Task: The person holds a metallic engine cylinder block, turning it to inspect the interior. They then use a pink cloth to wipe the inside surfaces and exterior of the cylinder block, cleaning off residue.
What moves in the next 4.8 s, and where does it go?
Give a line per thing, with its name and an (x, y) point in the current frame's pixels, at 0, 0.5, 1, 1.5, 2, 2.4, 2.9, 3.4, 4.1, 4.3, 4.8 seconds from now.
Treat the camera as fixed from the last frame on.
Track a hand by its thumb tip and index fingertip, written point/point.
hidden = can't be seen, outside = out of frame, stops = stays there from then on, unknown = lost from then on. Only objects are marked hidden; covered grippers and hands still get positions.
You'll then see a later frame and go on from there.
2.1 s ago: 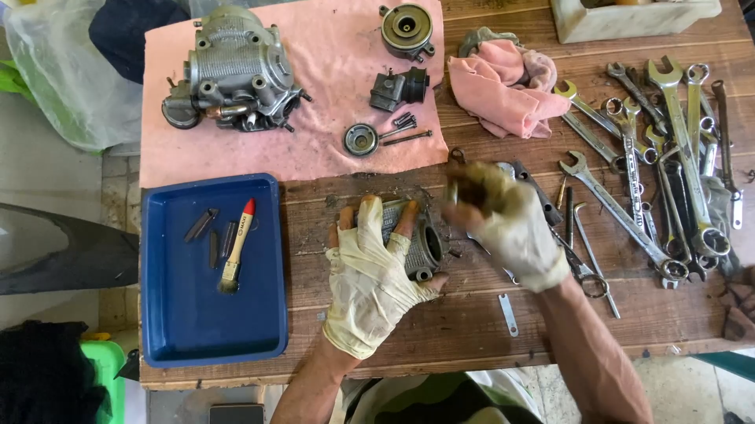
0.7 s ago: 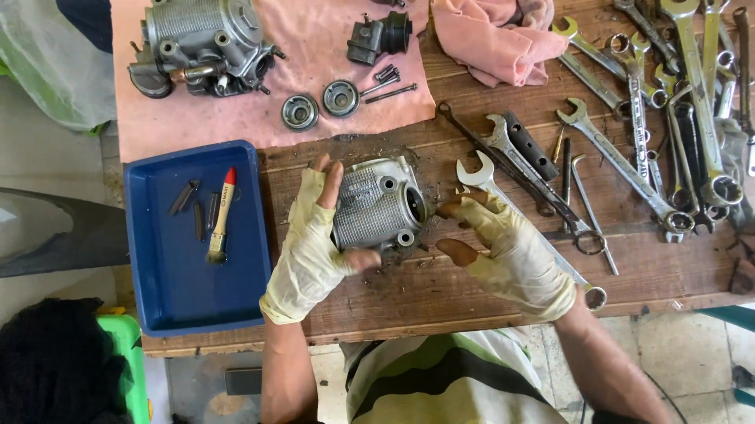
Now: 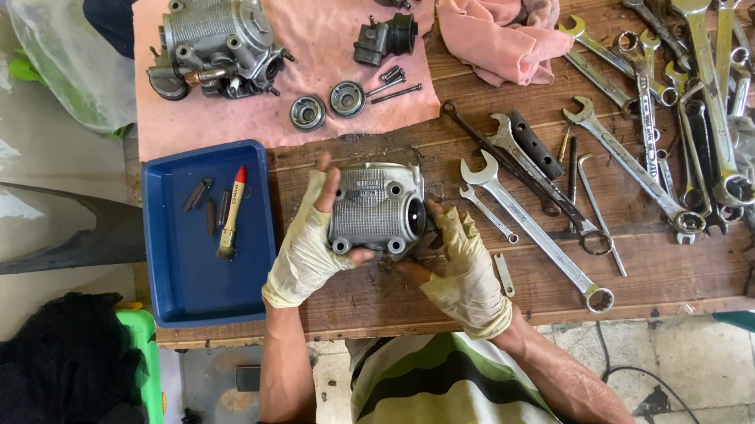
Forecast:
grey finned engine cylinder head: (377, 210) (373, 212) (370, 199) (368, 185) (400, 201) (406, 197) (426, 179) (432, 170) (430, 180) (423, 183) (424, 185)
brown engine valve: hidden hidden hidden hidden hidden hidden hidden hidden (377, 243) (343, 255) (316, 59)
left hand: (377, 252)/(336, 173) (375, 252)/(319, 185) (365, 224)/(318, 178) (365, 180)/(321, 155) (339, 266)/(286, 182) (347, 239)/(321, 186) (346, 227)/(329, 204) (415, 220)/(404, 197) (396, 250)/(390, 229) (337, 259)/(326, 248) (317, 70)/(312, 65)
right hand: (401, 267)/(436, 204) (414, 256)/(428, 193) (406, 228)/(420, 174) (394, 211)/(412, 158) (438, 198)/(454, 165) (453, 175)/(468, 155) (481, 151)/(484, 147) (484, 147)/(480, 160) (477, 152)/(477, 146) (477, 168)/(471, 146) (468, 160)/(474, 159)

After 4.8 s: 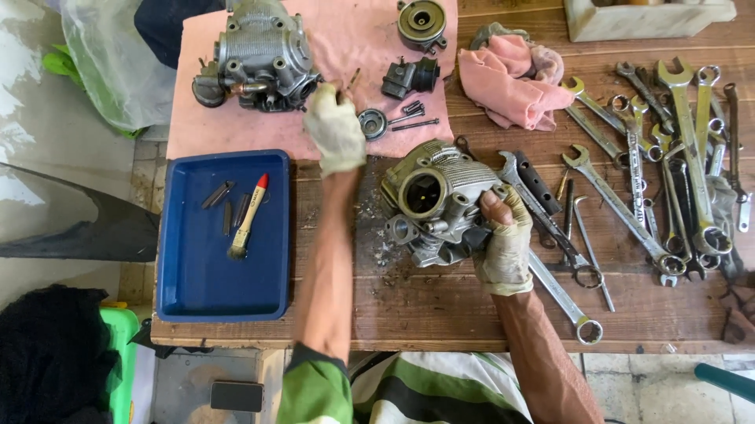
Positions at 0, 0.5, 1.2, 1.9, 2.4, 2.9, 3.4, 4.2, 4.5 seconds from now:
grey finned engine cylinder head: (441, 201) (441, 202) (409, 214) (403, 212) (401, 211) (380, 194) (376, 207) stops
left hand: (350, 94)/(347, 89) (394, 133)/(402, 110) (398, 245)/(374, 211) (419, 259)/(365, 209) (391, 245)/(375, 203) (351, 216)/(343, 202) (369, 250)/(368, 242) (365, 260)/(368, 246) (360, 260)/(364, 255)
right hand: (483, 182)/(488, 183) (482, 180)/(488, 180) (421, 197)/(441, 183) (414, 198)/(433, 176) (401, 193)/(426, 182) (362, 156)/(398, 164) (338, 182)/(376, 166) (400, 93)/(389, 84) (335, 64)/(334, 72)

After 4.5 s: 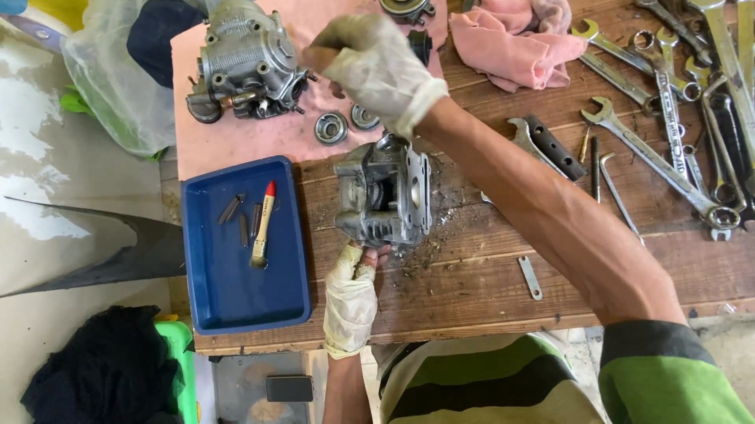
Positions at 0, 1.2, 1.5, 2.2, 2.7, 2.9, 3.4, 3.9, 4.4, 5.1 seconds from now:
left hand: (374, 254)/(377, 248) (382, 248)/(360, 237) (378, 245)/(367, 246) (382, 243)/(383, 246) (384, 242)/(385, 247) (387, 241)/(386, 245) (383, 242)/(385, 250) (347, 258)/(332, 246) (361, 215)/(344, 198) (361, 221)/(346, 203)
right hand: (307, 59)/(308, 67) (421, 217)/(416, 190) (416, 220)/(413, 188) (419, 195)/(419, 183) (445, 180)/(439, 176) (443, 180)/(440, 174) (504, 95)/(489, 96) (359, 44)/(349, 20) (371, 54)/(373, 60) (329, 53)/(330, 32)

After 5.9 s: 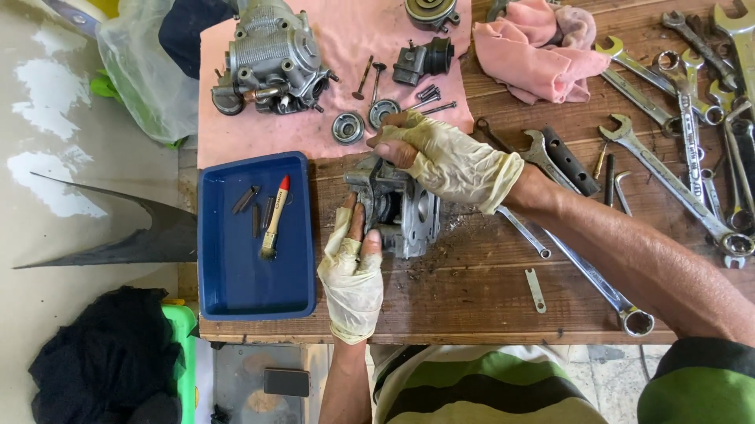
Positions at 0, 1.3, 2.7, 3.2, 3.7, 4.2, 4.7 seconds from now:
grey finned engine cylinder head: (395, 206) (403, 220) (404, 237) (422, 249) (433, 252) (439, 256) (422, 260)
left hand: (374, 232)/(359, 205) (405, 196)/(389, 170) (356, 206)/(367, 192) (414, 248)/(384, 193) (441, 265)/(404, 198) (444, 278)/(422, 208) (430, 299)/(402, 216)
right hand: (384, 150)/(374, 143) (401, 173)/(395, 168) (430, 224)/(434, 194) (454, 256)/(448, 211) (473, 257)/(466, 219) (476, 263)/(466, 231) (461, 281)/(452, 241)

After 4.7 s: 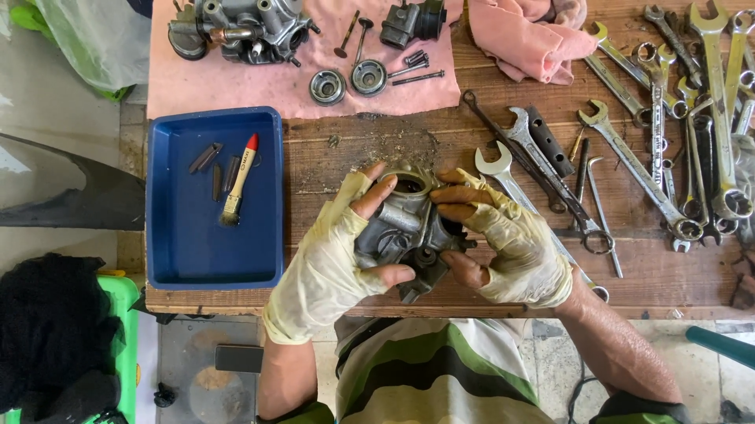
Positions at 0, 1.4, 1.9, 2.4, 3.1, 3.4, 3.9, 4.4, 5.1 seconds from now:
grey finned engine cylinder head: (407, 230) (411, 233) (406, 233) (407, 233) (415, 238) (413, 239) (424, 235) (423, 236) (422, 229)
left hand: (412, 270)/(390, 181) (404, 254)/(399, 192) (406, 252)/(392, 195) (411, 259)/(394, 201) (402, 276)/(409, 219) (410, 274)/(415, 215) (419, 264)/(424, 209) (408, 264)/(423, 200) (413, 250)/(414, 183)
right hand: (448, 252)/(441, 210) (453, 266)/(451, 257) (464, 222)/(452, 201) (473, 252)/(454, 217) (475, 265)/(448, 227) (433, 279)/(419, 232) (455, 297)/(450, 299) (463, 260)/(462, 189) (457, 230)/(456, 192)

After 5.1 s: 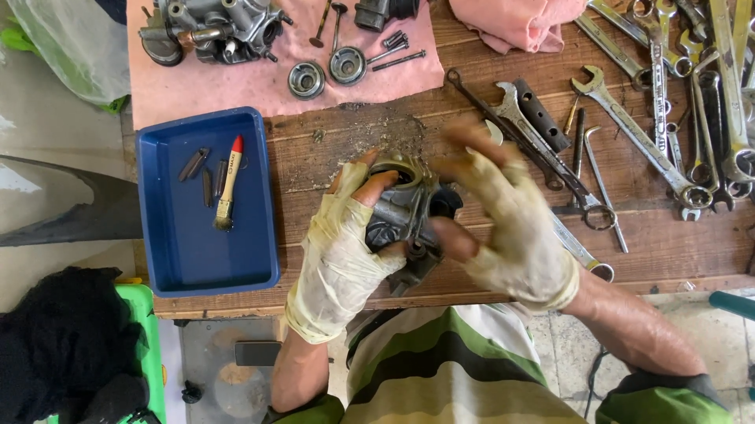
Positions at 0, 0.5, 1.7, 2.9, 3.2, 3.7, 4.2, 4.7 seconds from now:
grey finned engine cylinder head: (406, 221) (413, 216) (416, 205) (366, 225) (349, 226) (362, 263) (352, 271) (368, 239)
left hand: (400, 243)/(391, 175) (406, 237)/(408, 177) (421, 219)/(387, 161) (369, 233)/(333, 190) (361, 239)/(320, 186) (316, 276)/(311, 225) (304, 286)/(295, 225) (345, 254)/(311, 200)
right hand: (436, 223)/(431, 182) (435, 258)/(407, 258) (446, 264)/(433, 254) (413, 274)/(414, 243) (399, 295)/(408, 247) (408, 314)/(441, 240) (405, 319)/(438, 258) (450, 272)/(467, 198)

